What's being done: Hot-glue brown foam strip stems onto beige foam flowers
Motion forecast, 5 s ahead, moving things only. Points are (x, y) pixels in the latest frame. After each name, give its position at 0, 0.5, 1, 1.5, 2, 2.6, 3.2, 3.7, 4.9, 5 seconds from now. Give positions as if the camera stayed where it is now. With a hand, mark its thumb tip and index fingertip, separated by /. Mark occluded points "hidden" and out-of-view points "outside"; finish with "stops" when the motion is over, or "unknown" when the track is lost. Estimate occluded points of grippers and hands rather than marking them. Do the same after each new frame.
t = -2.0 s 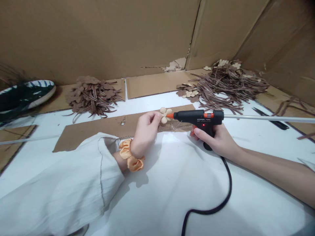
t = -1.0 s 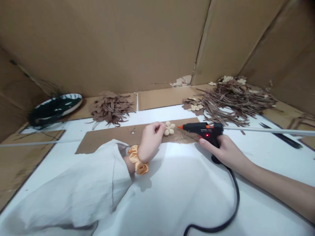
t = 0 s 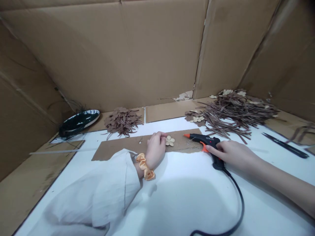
brown foam strip: hidden hidden hidden (230, 96) (276, 72) (188, 150) (183, 148) (186, 151) (174, 138) (174, 138)
left hand: (163, 138)/(168, 138) (163, 136)/(167, 136) (163, 135)/(167, 135) (161, 132)/(163, 131) (159, 134)/(161, 130) (177, 152)/(184, 148) (182, 148)/(183, 147) (186, 147)/(186, 158) (173, 135)/(175, 144) (173, 135)/(176, 144)
right hand: (206, 146)/(225, 159) (222, 117)/(224, 121) (214, 124)/(215, 120) (232, 99)/(230, 102) (267, 74)/(273, 78) (185, 152)/(188, 154) (182, 155)/(185, 153) (179, 153)/(188, 151) (180, 151)/(172, 162) (180, 152)/(171, 163)

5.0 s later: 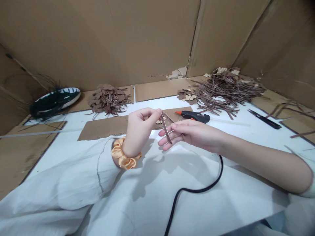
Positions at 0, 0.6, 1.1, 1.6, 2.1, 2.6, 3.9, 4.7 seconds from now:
brown foam strip: (162, 113) (163, 114) (168, 122) (169, 123) (171, 123) (171, 128) (173, 124) (170, 130)
left hand: (161, 111)/(164, 119) (161, 112)/(164, 120) (165, 118)/(166, 125) (167, 120)/(170, 129) (166, 117)/(169, 127) (171, 120)/(169, 128) (157, 108)/(163, 107) (156, 119)/(162, 114)
right hand: (168, 127)/(159, 138) (167, 128)/(160, 138) (167, 128)/(171, 132) (166, 128)/(169, 134) (171, 124)/(174, 129) (170, 126)/(174, 132) (171, 122)/(175, 125) (169, 130)/(172, 133)

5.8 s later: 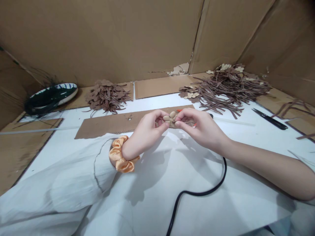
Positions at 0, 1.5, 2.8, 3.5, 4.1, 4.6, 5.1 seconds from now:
beige foam flower with brown back: (171, 119) (174, 120) (174, 120) (173, 120) (170, 119) (168, 117) (165, 116)
right hand: (177, 123)/(178, 126) (180, 122)/(181, 127) (180, 123)/(182, 125) (177, 125)/(181, 125) (174, 122)/(180, 125) (174, 120)/(179, 125) (172, 129)/(175, 124)

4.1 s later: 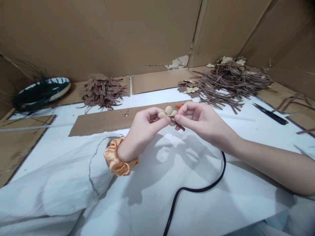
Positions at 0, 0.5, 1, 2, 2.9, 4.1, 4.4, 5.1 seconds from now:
beige foam flower with brown back: (168, 115) (166, 112) (163, 112) (171, 115) (155, 102) (175, 114) (176, 117) (176, 120)
brown foam strip: (174, 121) (170, 120) (167, 116) (173, 118) (158, 105) (177, 118) (183, 130) (184, 132)
left hand: (173, 119)/(169, 123) (168, 118)/(166, 124) (165, 117)/(164, 122) (172, 112)/(167, 123) (155, 98)/(152, 106) (177, 115)/(168, 124) (176, 113)/(168, 124) (176, 117)/(169, 128)
right hand: (173, 117)/(179, 120) (173, 116)/(178, 121) (171, 125)/(173, 120) (168, 124)/(176, 126) (179, 103)/(168, 122) (171, 120)/(182, 126) (172, 125)/(176, 128) (175, 124)/(177, 130)

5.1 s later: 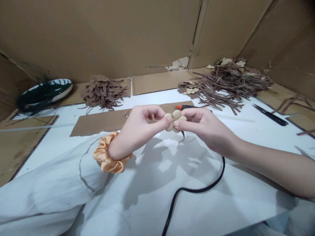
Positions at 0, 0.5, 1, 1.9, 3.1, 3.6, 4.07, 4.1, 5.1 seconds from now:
beige foam flower with brown back: (175, 121) (172, 117) (175, 120) (173, 118) (155, 100) (153, 100) (155, 100) (156, 101) (171, 123)
brown foam strip: (183, 133) (174, 119) (182, 132) (181, 130) (157, 103) (155, 103) (157, 104) (157, 104) (183, 134)
left hand: (175, 118)/(168, 129) (171, 114)/(163, 125) (173, 117)/(168, 127) (173, 114)/(168, 125) (152, 97)/(150, 106) (149, 98)/(148, 105) (151, 98)/(150, 106) (151, 98)/(151, 106) (169, 116)/(174, 111)
right hand: (174, 125)/(175, 131) (170, 126)/(178, 130) (174, 125)/(175, 130) (173, 122)/(176, 128) (167, 127)/(167, 126) (171, 116)/(168, 127) (167, 134)/(168, 129) (167, 135)/(168, 129) (171, 122)/(170, 127)

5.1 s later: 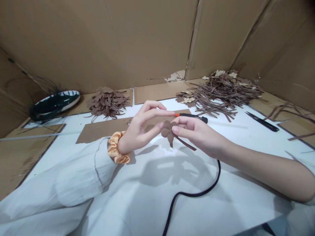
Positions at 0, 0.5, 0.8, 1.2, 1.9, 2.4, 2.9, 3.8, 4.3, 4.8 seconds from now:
beige foam flower with brown back: (169, 130) (170, 129) (172, 127) (174, 128) (160, 115) (158, 115) (157, 116) (153, 121) stops
brown foam strip: (180, 139) (182, 139) (181, 139) (179, 139) (167, 125) (164, 126) (162, 126) (154, 130) stops
left hand: (166, 123)/(172, 119) (171, 124)/(165, 131) (172, 124)/(166, 133) (172, 130)/(166, 137) (159, 115)/(150, 120) (159, 115)/(152, 109) (160, 116)/(151, 110) (154, 120)/(151, 114) (154, 120)/(152, 115) (157, 118)/(152, 113)
right hand: (168, 128)/(168, 133) (169, 129)/(173, 132) (170, 127)/(174, 131) (172, 131)/(174, 135) (176, 119)/(166, 125) (173, 124)/(163, 125) (173, 128)/(162, 129) (167, 152)/(163, 156) (166, 158)/(163, 141) (163, 162)/(161, 143)

